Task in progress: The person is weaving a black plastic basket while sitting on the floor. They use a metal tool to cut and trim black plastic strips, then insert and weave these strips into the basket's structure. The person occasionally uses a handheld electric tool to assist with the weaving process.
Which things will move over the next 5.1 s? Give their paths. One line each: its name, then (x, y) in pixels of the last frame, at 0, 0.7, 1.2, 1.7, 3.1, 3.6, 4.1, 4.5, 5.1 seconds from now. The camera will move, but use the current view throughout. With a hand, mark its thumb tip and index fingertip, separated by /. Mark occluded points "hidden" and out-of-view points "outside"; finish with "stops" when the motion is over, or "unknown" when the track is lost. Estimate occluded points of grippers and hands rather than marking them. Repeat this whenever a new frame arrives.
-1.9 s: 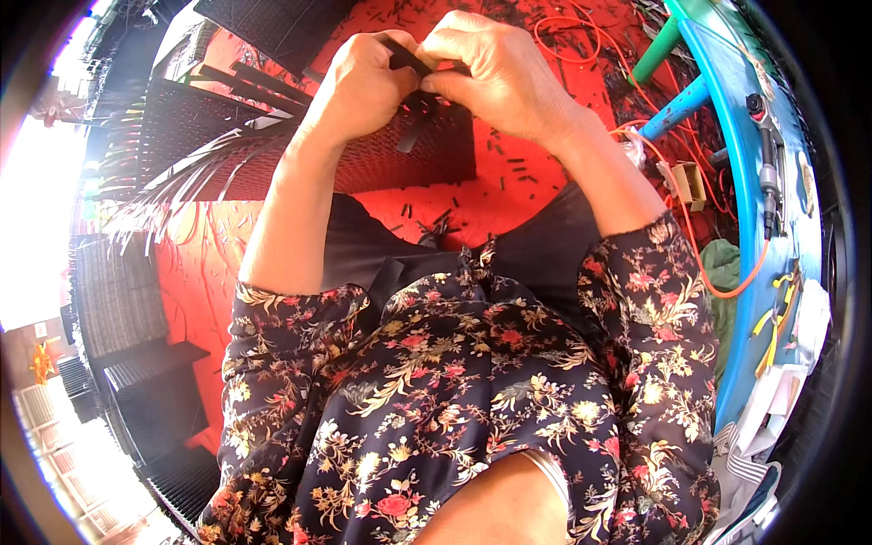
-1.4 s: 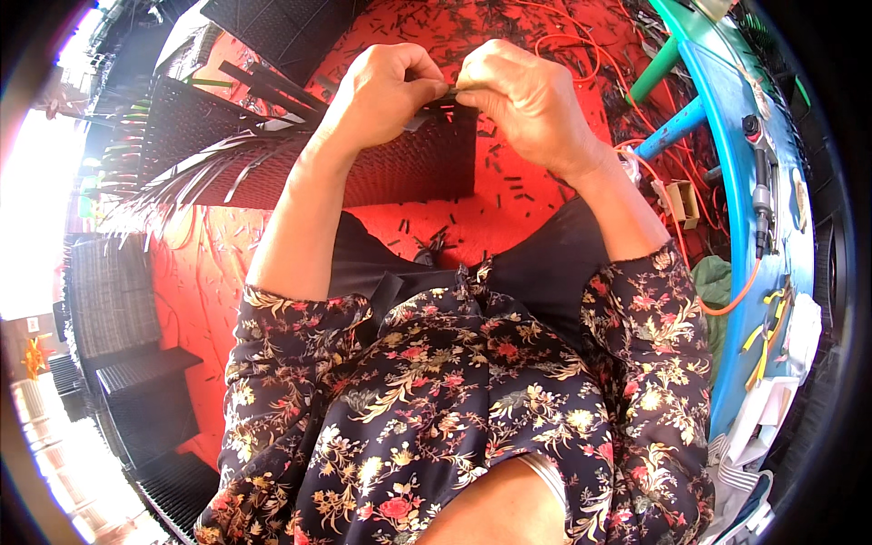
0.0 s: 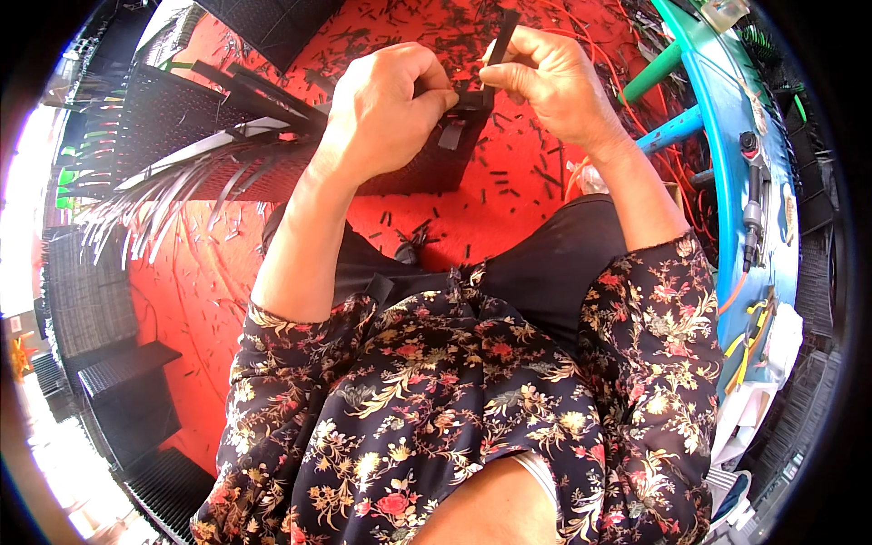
black woven plastic basket: (266, 143) (263, 151) (264, 151) (263, 155) (255, 151) (257, 152) (246, 152) stops
black plastic strip: (500, 44) (491, 72) (474, 85) (457, 77) (441, 79) (433, 70) (437, 68) (438, 70) (464, 76)
left hand: (448, 98)/(431, 92) (456, 123)/(440, 119) (436, 125)/(434, 126) (426, 100)/(425, 113) (429, 94)/(432, 99) (445, 86)/(438, 98) (445, 78)/(446, 86) (443, 89)/(440, 78) (443, 129)/(450, 109)
right hand: (480, 72)/(482, 69) (471, 105)/(497, 112) (464, 123)/(497, 120) (448, 115)/(469, 110) (446, 116)/(450, 102) (456, 103)/(462, 74) (480, 103)/(487, 76) (459, 106)/(463, 74) (467, 106)/(460, 96)

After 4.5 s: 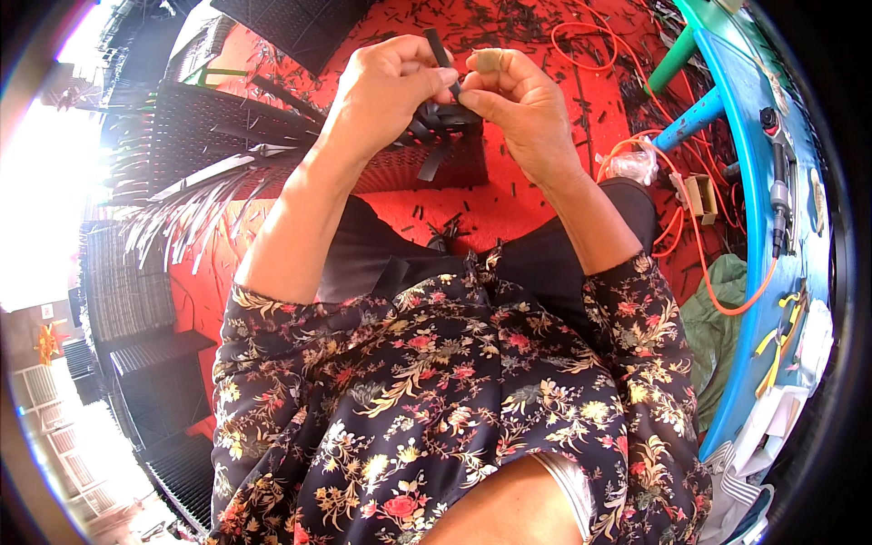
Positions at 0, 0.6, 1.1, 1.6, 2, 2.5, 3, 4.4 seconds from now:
black plastic strip: (441, 59) (466, 62) (495, 70) (491, 76) (483, 77) (484, 71) (484, 65) (499, 51)
left hand: (448, 77)/(445, 67) (450, 115)/(456, 96) (442, 113)/(442, 107) (444, 115)/(446, 108) (447, 108)/(454, 102) (437, 111)/(443, 93) (452, 109)/(449, 102) (451, 89)/(450, 79)
right hand: (464, 92)/(467, 61) (471, 90)/(465, 82) (484, 84)/(483, 87) (488, 105)/(492, 68) (478, 134)/(476, 98) (475, 122)/(479, 91) (478, 112)/(480, 83) (482, 73)/(489, 63)

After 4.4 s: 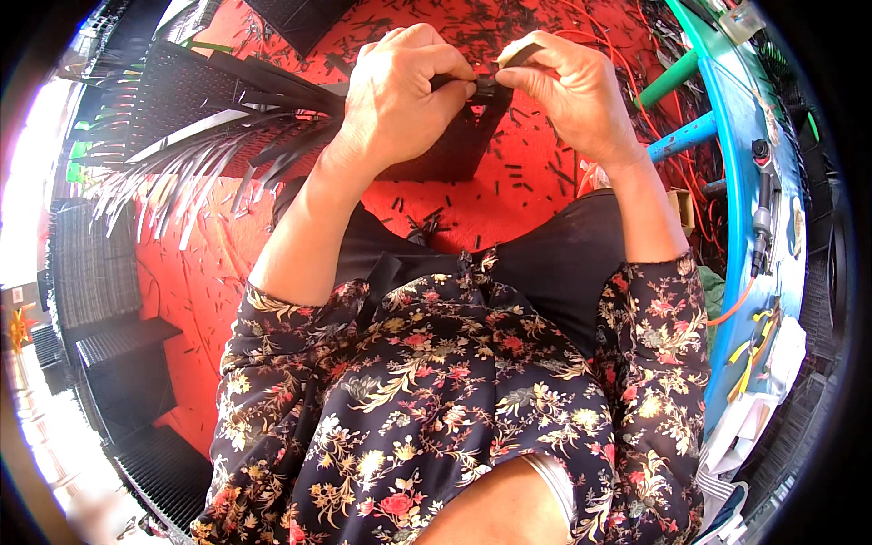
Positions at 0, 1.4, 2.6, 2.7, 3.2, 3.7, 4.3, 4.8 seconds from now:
black plastic strip: (518, 57) (546, 98) (499, 119) (501, 119) (502, 127) (499, 131) (499, 126) (502, 112)
left hand: (463, 88)/(464, 78) (468, 82)/(469, 73) (485, 67)/(491, 54) (483, 72)/(493, 60) (480, 63)/(490, 57) (485, 68)/(479, 70) (481, 76)/(473, 76) (478, 96)/(479, 85)
right hand: (499, 77)/(506, 68) (541, 97)/(537, 99) (502, 123)/(503, 119) (503, 123)/(503, 120) (500, 116)/(507, 117) (500, 125)/(508, 122) (502, 106)/(527, 98) (505, 81)/(506, 72)

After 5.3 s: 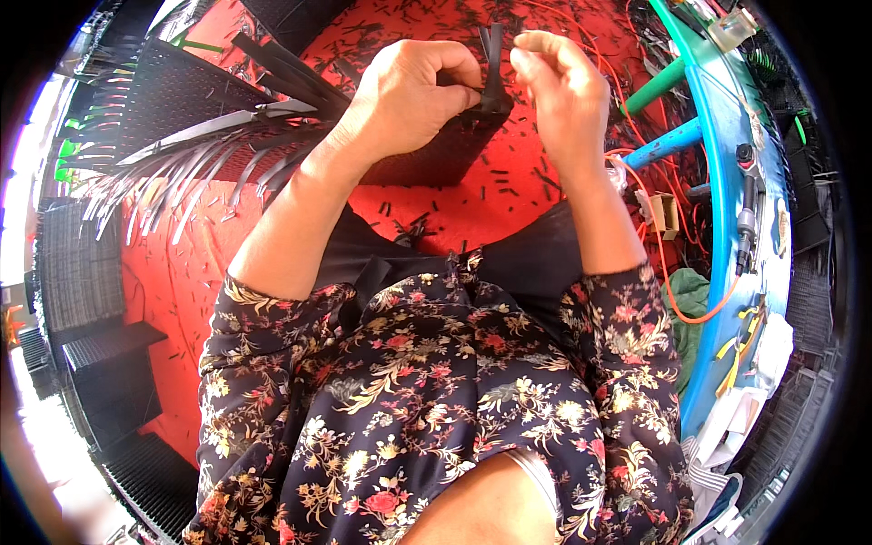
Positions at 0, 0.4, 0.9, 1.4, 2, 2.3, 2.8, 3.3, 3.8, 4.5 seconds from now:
black woven plastic basket: (272, 123) (273, 119) (276, 114) (280, 110) (284, 107) (287, 104) (286, 105) (288, 104) (285, 100) (277, 106)
black plastic strip: (495, 60) (491, 58) (497, 51) (496, 46) (486, 47) (483, 45) (488, 37) (481, 35) (473, 57) (470, 58)
left hand: (469, 96)/(470, 88) (466, 91)/(464, 81) (467, 89)/(472, 66) (469, 84)/(477, 66) (462, 79)/(467, 68) (459, 71)/(462, 64) (461, 72)/(468, 67) (453, 65)/(456, 56) (450, 60)/(454, 57) (447, 58)/(454, 32)
right hand: (512, 55)/(520, 42) (477, 120)/(524, 80) (486, 112)/(524, 68) (488, 104)/(514, 58) (494, 50)/(495, 37) (506, 42)/(523, 28) (480, 53)/(483, 51) (486, 43)/(490, 57) (489, 78)/(475, 47) (486, 68)/(473, 49)

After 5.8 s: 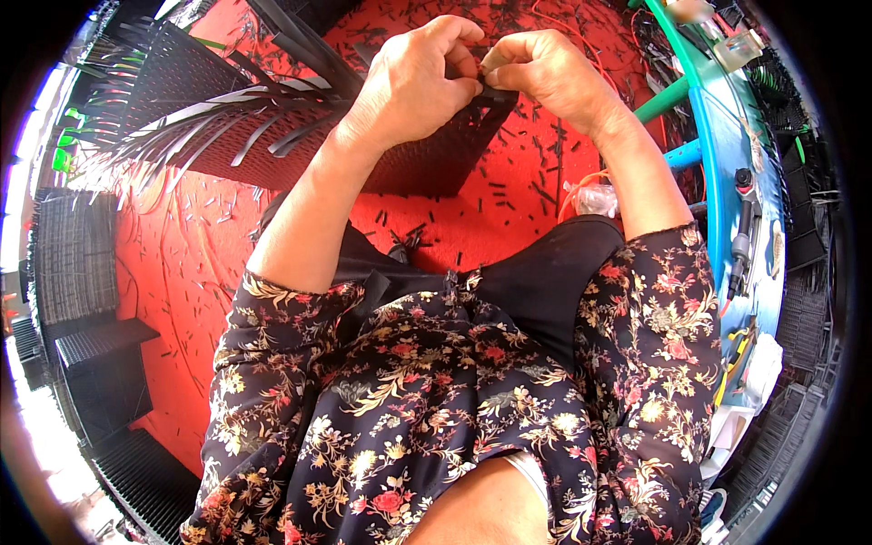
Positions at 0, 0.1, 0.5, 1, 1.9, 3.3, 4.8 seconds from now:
black plastic strip: (485, 76) (487, 75) (490, 86) (486, 87) (483, 88) (485, 99) (485, 90)
left hand: (469, 81)/(477, 46) (469, 85)/(477, 37) (468, 86)/(473, 41) (467, 90)/(476, 46) (467, 88)/(471, 58) (469, 111)/(467, 62) (466, 102)/(458, 91)
right hand: (488, 79)/(483, 80) (490, 78)/(481, 77) (508, 110)/(489, 76) (502, 96)/(486, 81) (491, 91)/(487, 92) (488, 95)/(480, 96) (486, 84)/(480, 89)

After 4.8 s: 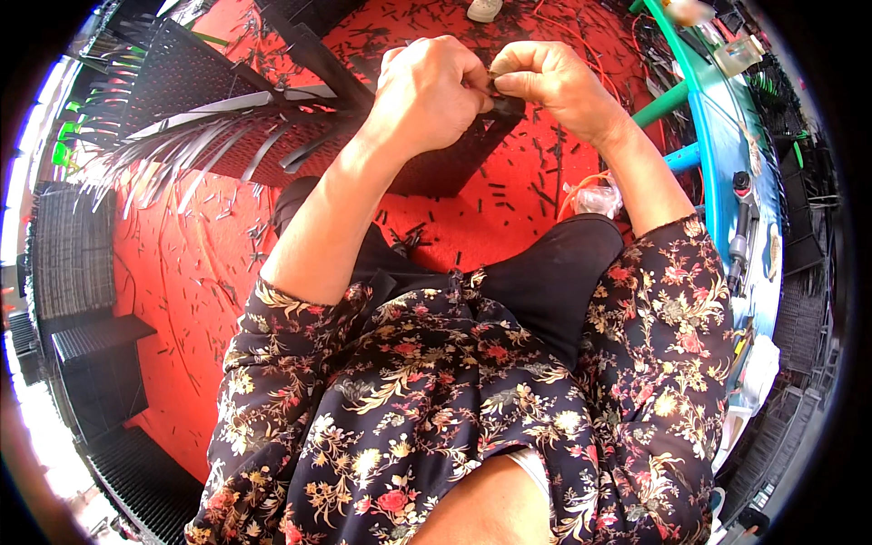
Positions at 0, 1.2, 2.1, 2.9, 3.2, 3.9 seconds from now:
left hand: (475, 100)/(467, 89) (477, 96)/(472, 86) (476, 92)/(475, 78) (484, 90)/(484, 81) (475, 90)/(478, 89) (474, 71)/(476, 67)
right hand: (496, 83)/(489, 87) (503, 107)/(498, 97) (503, 94)/(497, 83) (512, 95)/(508, 88) (512, 90)/(509, 71) (502, 90)/(502, 83)

